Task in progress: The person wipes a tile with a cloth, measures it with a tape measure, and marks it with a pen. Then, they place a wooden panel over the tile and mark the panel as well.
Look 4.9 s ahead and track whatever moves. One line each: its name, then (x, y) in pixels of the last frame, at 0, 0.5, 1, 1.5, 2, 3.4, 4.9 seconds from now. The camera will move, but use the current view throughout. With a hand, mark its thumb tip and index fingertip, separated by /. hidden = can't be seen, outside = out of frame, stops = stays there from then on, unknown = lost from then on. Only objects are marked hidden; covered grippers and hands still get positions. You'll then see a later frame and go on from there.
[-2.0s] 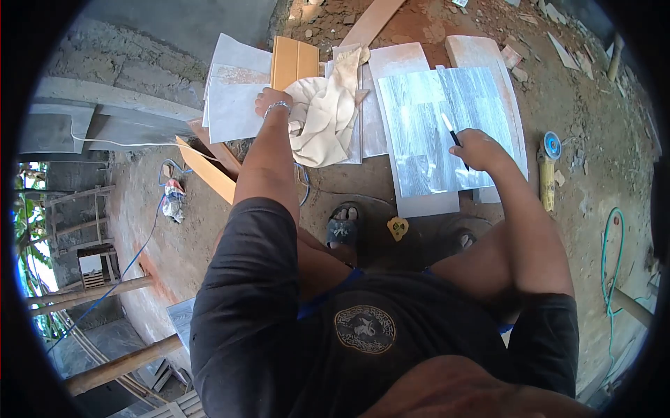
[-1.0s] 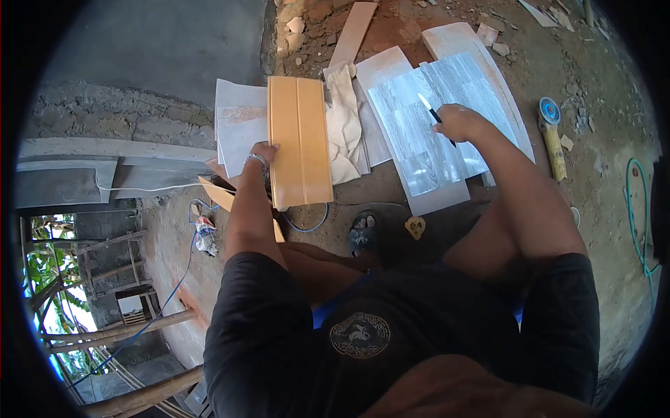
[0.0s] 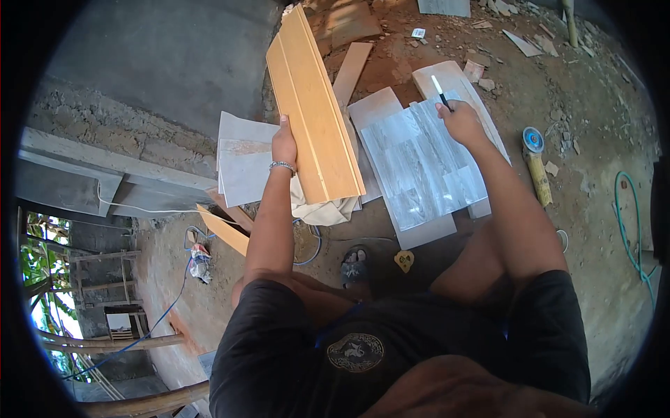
orange wood-grain panel: (314, 109) (388, 128) (374, 116) (259, 109) (396, 170) (404, 177) (399, 170)
black and white marker pen: (443, 97) (484, 88) (450, 93) (402, 165) (523, 136) (462, 215) (461, 216)
left hand: (282, 116)/(302, 127) (344, 125)/(329, 138) (341, 113)/(327, 135) (239, 125)/(260, 130) (378, 174)/(373, 193) (375, 176)/(375, 177) (375, 175)/(374, 176)
right hand: (441, 111)/(445, 113) (474, 69)/(471, 78) (427, 92)/(431, 98) (395, 176)/(403, 169) (524, 118)/(517, 140) (452, 218)/(455, 223) (452, 218)/(457, 226)

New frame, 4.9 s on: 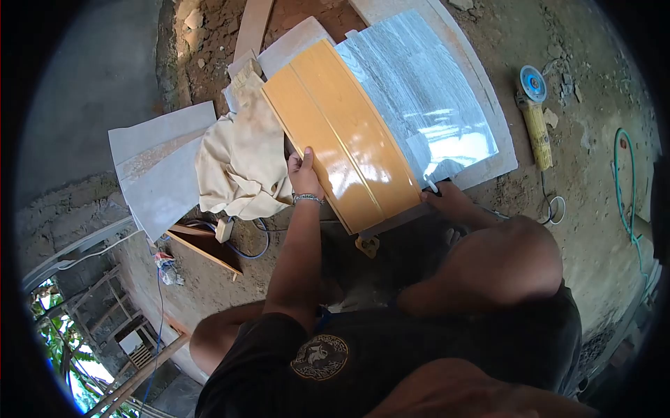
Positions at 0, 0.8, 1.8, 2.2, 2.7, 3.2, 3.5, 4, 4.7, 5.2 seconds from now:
black and white marker pen: (435, 190) (435, 191) (435, 190) (434, 190) (436, 189) (441, 191) (455, 134) (418, 99) (439, 188) (439, 186)
left hand: (307, 149)/(308, 149) (309, 147)/(310, 148) (305, 149)/(308, 152) (305, 149)/(308, 152) (300, 147)/(308, 147) (331, 138)/(296, 122) (362, 152)/(350, 97) (343, 139)/(302, 111) (305, 138)/(307, 142) (305, 139)/(308, 141)
right hand: (424, 195)/(431, 202) (424, 197)/(431, 203) (425, 196)/(432, 204) (424, 196)/(432, 206) (424, 196)/(430, 201) (432, 201)/(436, 203) (442, 125)/(447, 138) (414, 111)/(407, 102) (424, 196)/(429, 200) (424, 195)/(428, 200)

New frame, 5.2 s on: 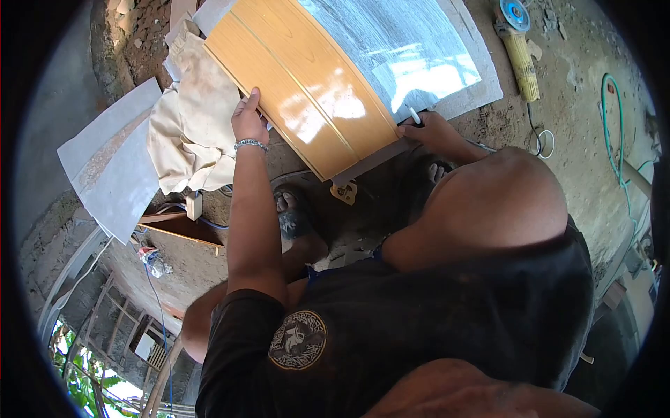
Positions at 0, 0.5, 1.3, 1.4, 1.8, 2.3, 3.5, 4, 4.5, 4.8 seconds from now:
black and white marker pen: (417, 119) (417, 120) (416, 120) (415, 119) (415, 119) (416, 120) outside outside outside (354, 44)
left hand: (255, 89)/(259, 90) (255, 88)/(259, 90) (254, 88)/(255, 99) (254, 88)/(254, 99) (254, 88)/(254, 100) (254, 86)/(254, 94) (319, 80)/(294, 24) stops
right hand: (401, 130)/(406, 136) (400, 130)/(407, 137) (402, 130)/(407, 136) (401, 131)/(407, 137) (401, 131)/(406, 137) (400, 130)/(407, 135) outside outside outside (354, 50)/(346, 39)

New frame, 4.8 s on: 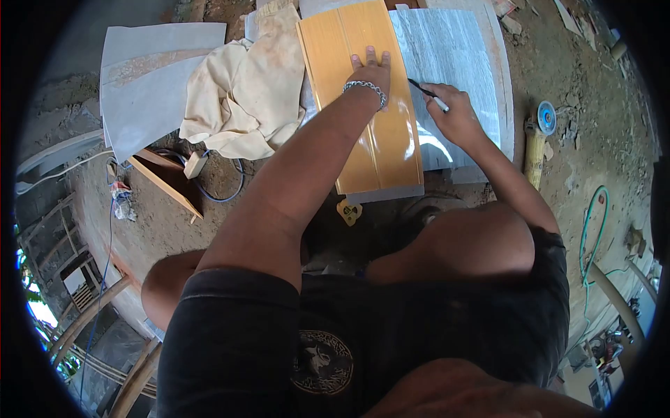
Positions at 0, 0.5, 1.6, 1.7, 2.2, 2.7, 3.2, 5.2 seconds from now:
orange wood-grain panel: (364, 92) (369, 107) (355, 98) (356, 96) (528, 88) (524, 136) (474, 102) (468, 101)
black and white marker pen: (429, 95) (442, 185) (468, 174) (469, 174) (574, 206) (526, 226) (486, 212) (485, 193)
left hand: (383, 107)/(386, 53) (380, 102)/(384, 52) (320, 100)/(326, 101) (315, 94)/(322, 94) (513, 15)/(509, 8) (568, 64)/(576, 58) (413, 4)/(408, 3) (409, 2)/(412, 5)
right hand: (429, 99)/(424, 87) (444, 194)/(439, 176) (462, 178)/(451, 190) (463, 175)/(453, 188) (563, 208)/(566, 181) (535, 199)/(530, 199) (501, 179)/(499, 191) (475, 179)/(477, 180)

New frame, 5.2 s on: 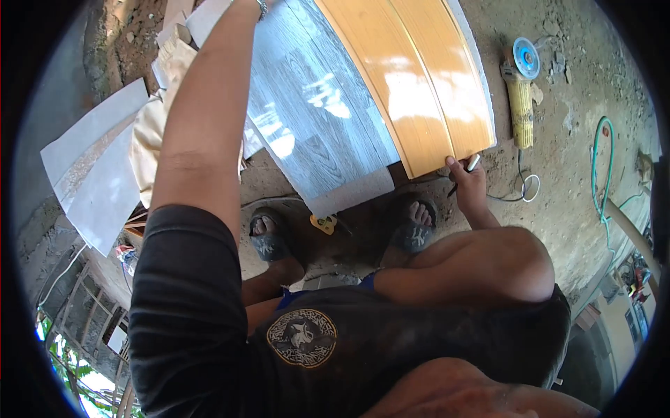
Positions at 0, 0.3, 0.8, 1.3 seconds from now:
orange wood-grain panel: (416, 68) (409, 57) stops

